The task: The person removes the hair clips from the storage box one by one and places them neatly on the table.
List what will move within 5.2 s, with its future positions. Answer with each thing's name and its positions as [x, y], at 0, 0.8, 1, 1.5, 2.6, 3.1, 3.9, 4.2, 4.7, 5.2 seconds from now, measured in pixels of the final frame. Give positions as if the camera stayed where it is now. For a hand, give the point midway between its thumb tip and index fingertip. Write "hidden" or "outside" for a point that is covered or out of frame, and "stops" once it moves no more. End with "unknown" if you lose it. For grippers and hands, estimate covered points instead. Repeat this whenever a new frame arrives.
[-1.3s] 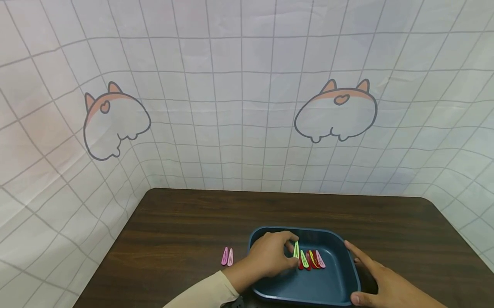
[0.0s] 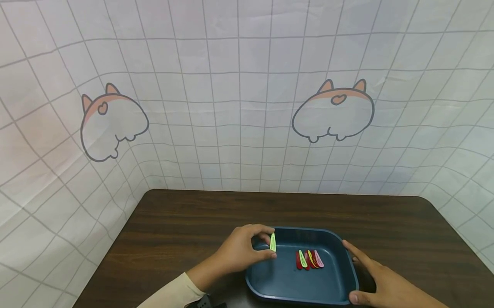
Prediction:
light green hair clip: [272, 243] [253, 240] [249, 241] [239, 243] [224, 250] [219, 254] stops
left hand: [274, 239] [255, 236] [250, 238] [241, 239] [226, 246] [222, 250] [222, 252] [222, 249] [238, 243] [255, 245]

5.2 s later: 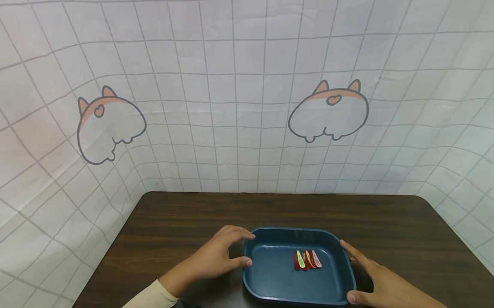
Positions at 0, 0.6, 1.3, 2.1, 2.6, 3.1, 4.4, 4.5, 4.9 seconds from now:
left hand: [253, 245] [270, 246] [286, 255] [295, 256] [300, 258] [297, 259] [296, 264] [295, 266] [295, 269]

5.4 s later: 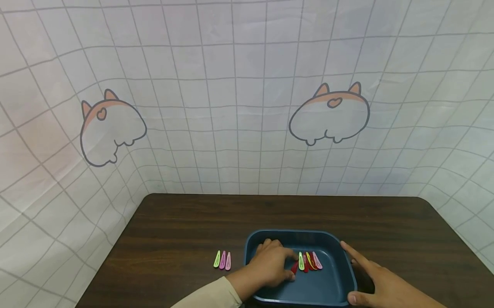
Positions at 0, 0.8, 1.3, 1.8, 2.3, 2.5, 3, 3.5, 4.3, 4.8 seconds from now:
red hair clip: [295, 268] [295, 266] [296, 267] [295, 270] [295, 268] [296, 265] [292, 256] [284, 251] [261, 241] [246, 241]
left hand: [295, 264] [298, 261] [297, 264] [297, 267] [297, 266] [298, 263] [293, 253] [284, 246] [262, 236] [247, 237]

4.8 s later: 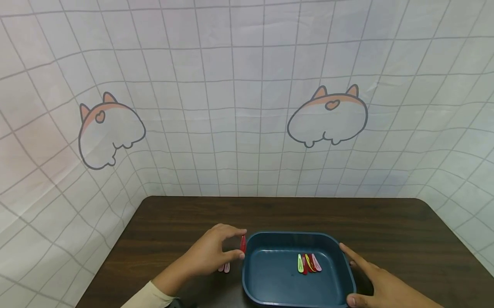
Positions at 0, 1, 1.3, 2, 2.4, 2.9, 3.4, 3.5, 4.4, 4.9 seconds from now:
red hair clip: [243, 244] [220, 254] [214, 255] [212, 260] stops
left hand: [245, 239] [223, 248] [219, 249] [217, 254] [217, 252] [230, 244] [245, 245] [251, 246] [280, 251] [289, 249]

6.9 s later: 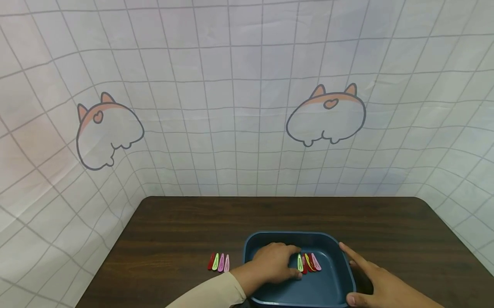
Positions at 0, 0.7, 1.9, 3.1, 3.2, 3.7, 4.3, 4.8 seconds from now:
light green hair clip: [299, 264] [299, 267] [293, 259] [267, 247] [263, 246] [248, 243] [234, 246] [222, 249]
left hand: [299, 259] [300, 263] [294, 257] [268, 244] [265, 243] [250, 240] [236, 242] [225, 245]

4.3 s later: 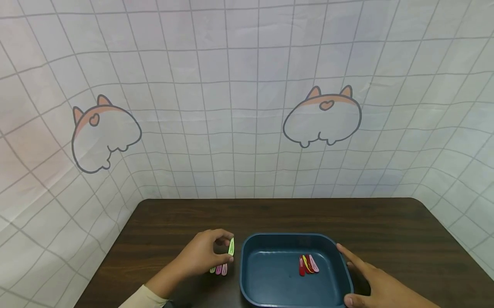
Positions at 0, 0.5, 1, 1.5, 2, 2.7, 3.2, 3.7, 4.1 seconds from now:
light green hair clip: [232, 247] [220, 251] [211, 255] [205, 258] [203, 263] [204, 262] hidden hidden hidden
left hand: [233, 244] [223, 247] [216, 251] [210, 255] [208, 260] [212, 254] [228, 243] [247, 247] [261, 249]

